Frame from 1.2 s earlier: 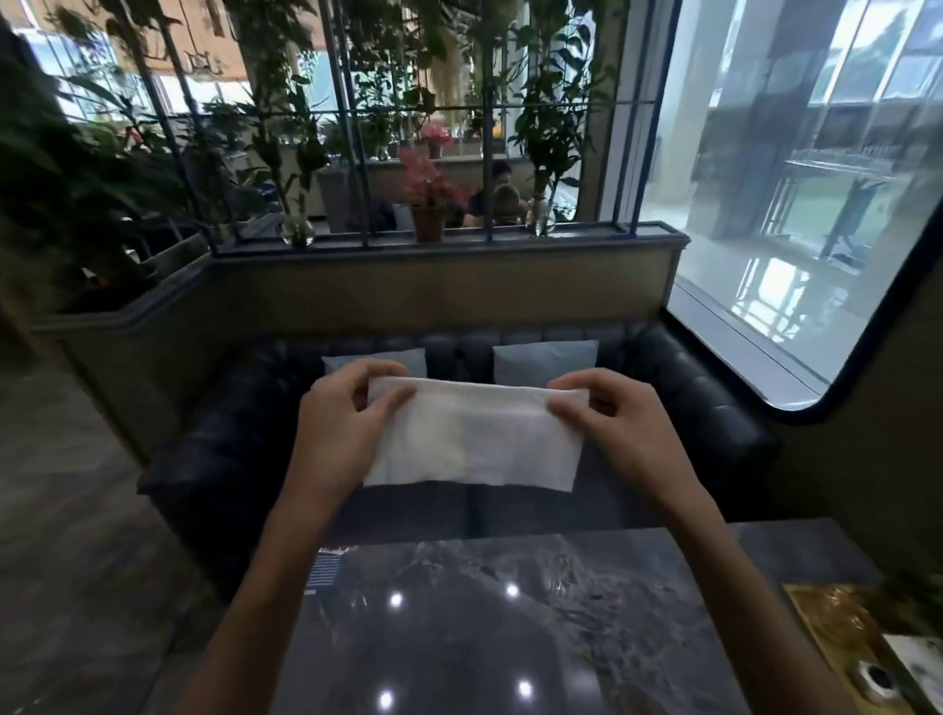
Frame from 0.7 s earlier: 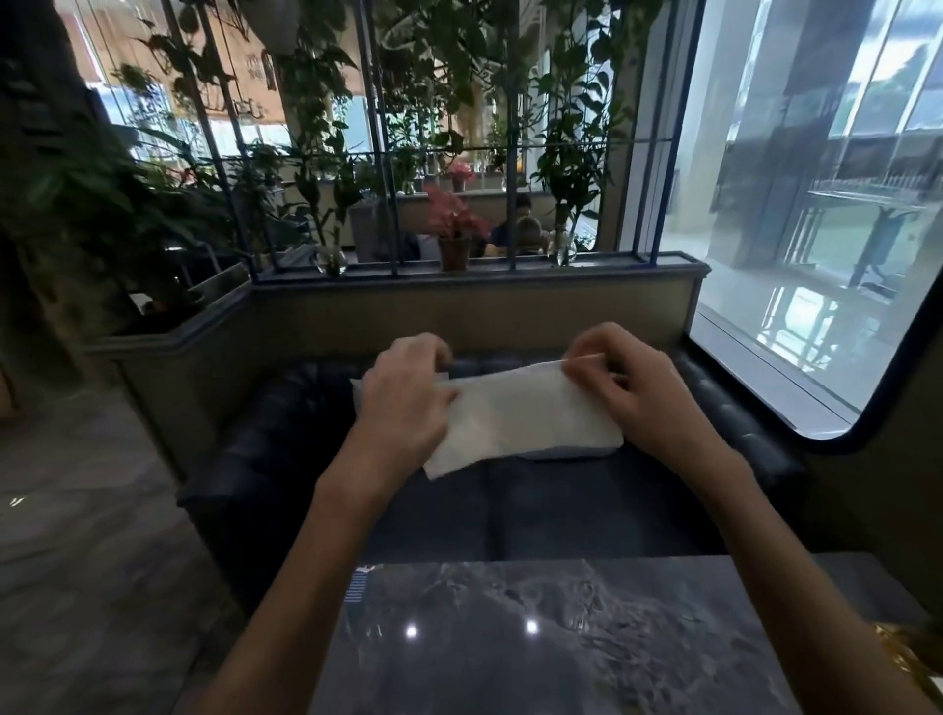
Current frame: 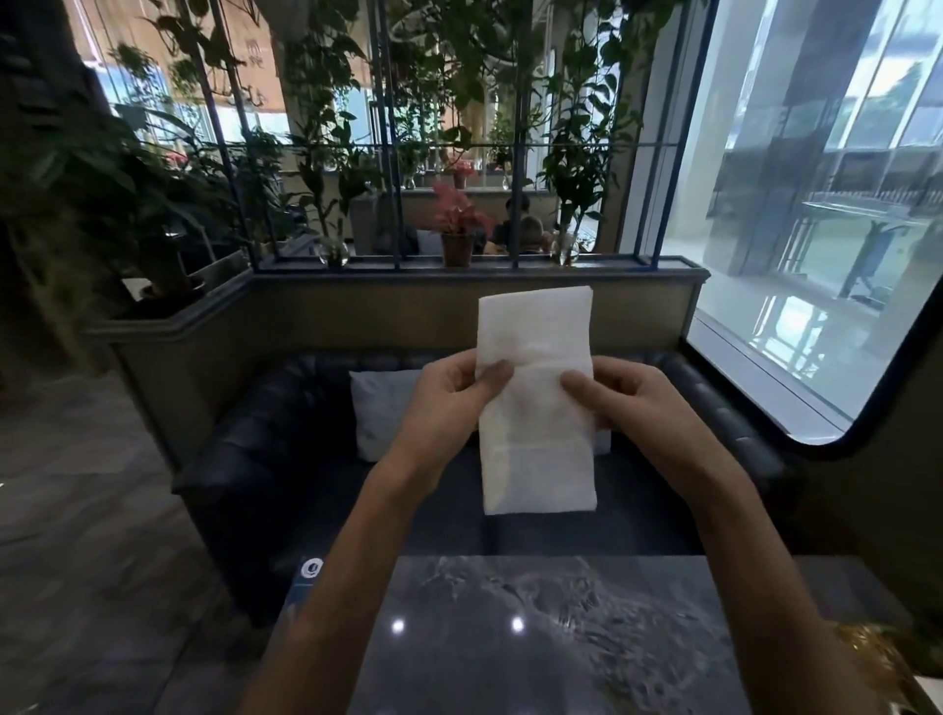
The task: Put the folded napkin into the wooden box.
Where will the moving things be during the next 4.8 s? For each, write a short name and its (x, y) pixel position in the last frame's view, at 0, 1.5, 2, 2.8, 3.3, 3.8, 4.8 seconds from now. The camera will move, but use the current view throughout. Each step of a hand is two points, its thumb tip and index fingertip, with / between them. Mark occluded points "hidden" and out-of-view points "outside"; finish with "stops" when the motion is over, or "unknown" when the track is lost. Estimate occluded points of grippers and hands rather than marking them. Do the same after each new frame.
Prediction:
white paper napkin: (536, 401) (547, 421) (522, 426) (454, 490) (418, 461) (408, 709) outside
left hand: (508, 364)/(523, 358) (491, 413)/(509, 398) (479, 421)/(490, 403) (421, 468)/(432, 478) (391, 464)/(396, 471) outside/(382, 714) outside
right hand: (564, 378)/(547, 378) (559, 414)/(548, 396) (563, 430)/(523, 421) (464, 446)/(459, 414) (433, 464)/(424, 471) outside outside

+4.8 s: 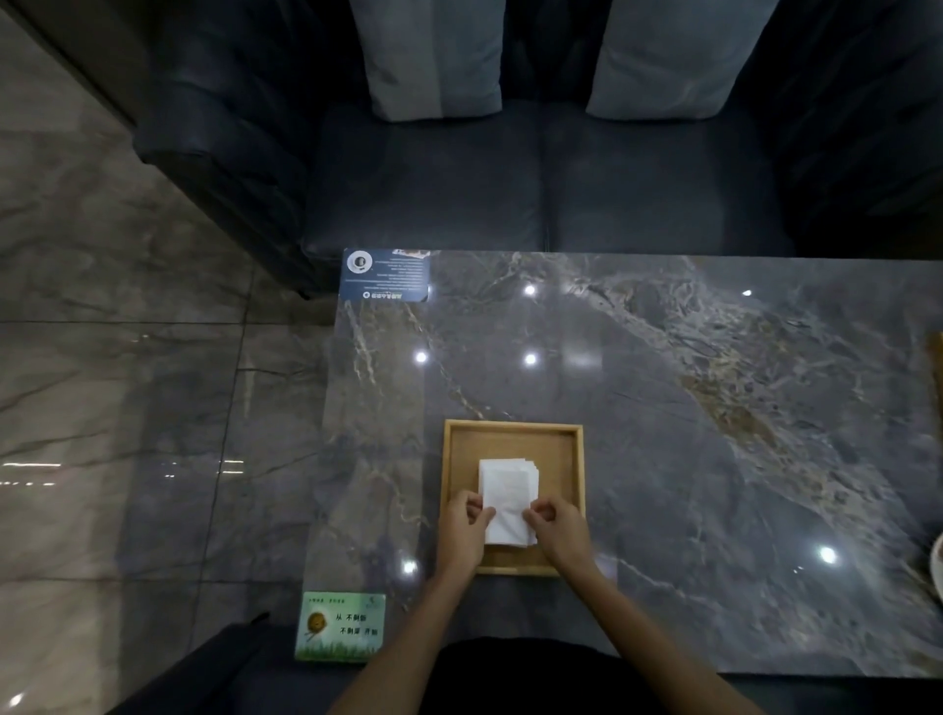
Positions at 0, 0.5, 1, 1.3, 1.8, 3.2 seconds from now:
white paper napkin: (508, 500) (507, 500) (508, 500) (507, 498) (510, 501) (508, 476)
shallow square wooden box: (513, 497) (513, 497) (513, 497) (513, 497) (513, 497) (519, 477)
left hand: (489, 508)/(485, 509) (490, 508)/(485, 508) (496, 532)/(489, 478) (494, 523)/(475, 469) (489, 491)/(491, 489) (450, 491)/(444, 472)
right hand: (526, 513)/(530, 510) (529, 510)/(534, 510) (515, 535)/(524, 479) (509, 524)/(527, 474) (553, 487)/(531, 487) (573, 491)/(580, 485)

